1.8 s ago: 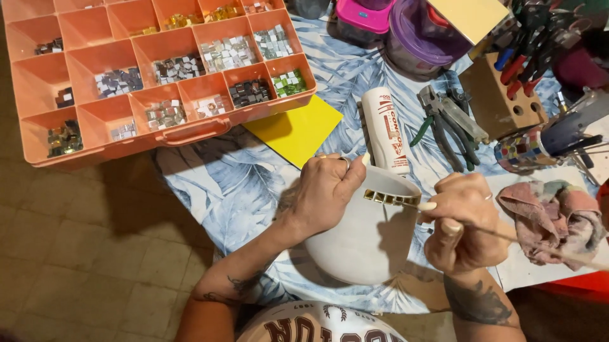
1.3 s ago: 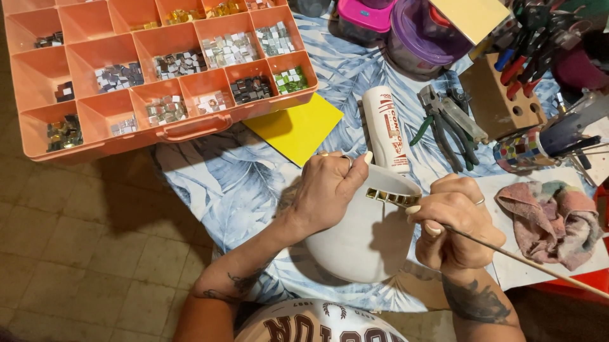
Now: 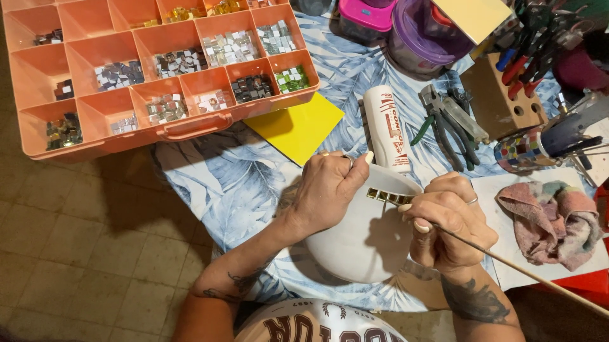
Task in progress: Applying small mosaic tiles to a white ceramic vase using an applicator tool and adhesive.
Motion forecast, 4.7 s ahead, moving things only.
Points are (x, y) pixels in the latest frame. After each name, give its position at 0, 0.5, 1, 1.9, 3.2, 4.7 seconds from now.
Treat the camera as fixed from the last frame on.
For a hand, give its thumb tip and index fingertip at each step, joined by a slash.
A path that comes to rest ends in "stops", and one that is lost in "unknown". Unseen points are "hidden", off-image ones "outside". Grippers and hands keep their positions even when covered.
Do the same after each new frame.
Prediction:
thin wooden applicator stick: (504, 260) (504, 251) (522, 191) (496, 246) (491, 244) (424, 156)
left hand: (366, 156)/(335, 188) (366, 157)/(335, 188) (370, 158)/(339, 192) (370, 159)/(345, 194) (369, 155)/(343, 198) (362, 161)/(328, 189)
right hand: (419, 220)/(409, 209) (423, 215)/(411, 203) (494, 192)/(460, 187) (409, 216)/(399, 192) (398, 210)/(391, 200) (445, 179)/(449, 165)

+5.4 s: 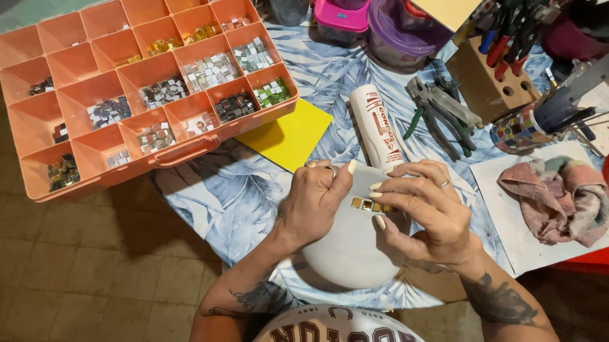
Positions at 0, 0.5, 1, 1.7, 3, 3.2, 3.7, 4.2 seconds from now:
left hand: (350, 166)/(322, 200) (348, 166)/(324, 199) (347, 166)/(323, 199) (340, 163)/(313, 196) (329, 160)/(305, 189) stops

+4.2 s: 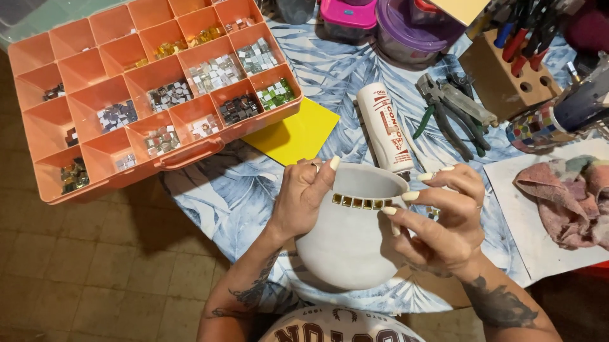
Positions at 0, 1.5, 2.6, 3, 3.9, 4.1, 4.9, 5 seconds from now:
left hand: (334, 162)/(307, 191) (332, 162)/(310, 191) (332, 163)/(308, 192) (331, 163)/(309, 191) (328, 161)/(304, 194) (327, 162)/(305, 195) (322, 159)/(314, 200) (322, 159)/(314, 200)
right hand: (395, 223)/(390, 214) (398, 212)/(385, 211) (386, 207)/(377, 196) (387, 207)/(376, 198) (385, 205)/(380, 193) stops

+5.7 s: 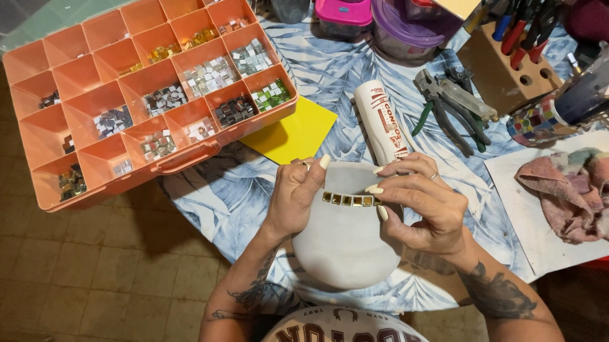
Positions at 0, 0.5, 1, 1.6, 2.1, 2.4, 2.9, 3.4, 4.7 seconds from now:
white ceramic vase: (346, 228) (347, 228) (345, 228) (345, 229) (352, 232) (356, 236) (361, 240) (356, 237) (349, 234)
left hand: (318, 159)/(312, 198) (319, 158)/(313, 200) (317, 160)/(312, 201) (316, 159)/(312, 201) (332, 168)/(311, 201) (334, 172)/(311, 205) (339, 178)/(315, 207) (336, 168)/(308, 198) (323, 167)/(313, 210)
right hand: (378, 205)/(374, 195) (380, 205)/(375, 195) (394, 222)/(386, 215) (395, 221)/(388, 214) (380, 261)/(408, 176) (423, 227)/(435, 186) (446, 238)/(442, 221) (394, 259)/(418, 196) (409, 174)/(393, 210)

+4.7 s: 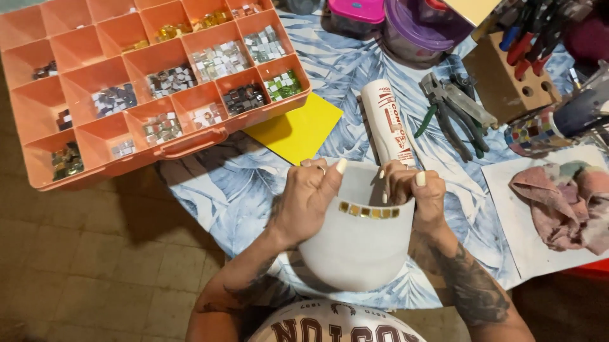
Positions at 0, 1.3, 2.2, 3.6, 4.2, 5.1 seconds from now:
white glue bottle with red lettering: (387, 124) (387, 124) (387, 124) (387, 124) (387, 124) (507, 68)
left hand: (337, 162)/(322, 204) (355, 172)/(330, 203) (354, 171)/(327, 204) (349, 171)/(321, 204) (332, 157)/(318, 198) (325, 152)/(306, 182)
right hand: (422, 174)/(401, 209) (412, 241)/(386, 236) (391, 237)/(387, 228) (408, 256)/(404, 240) (409, 185)/(394, 216) (449, 122)/(473, 104)

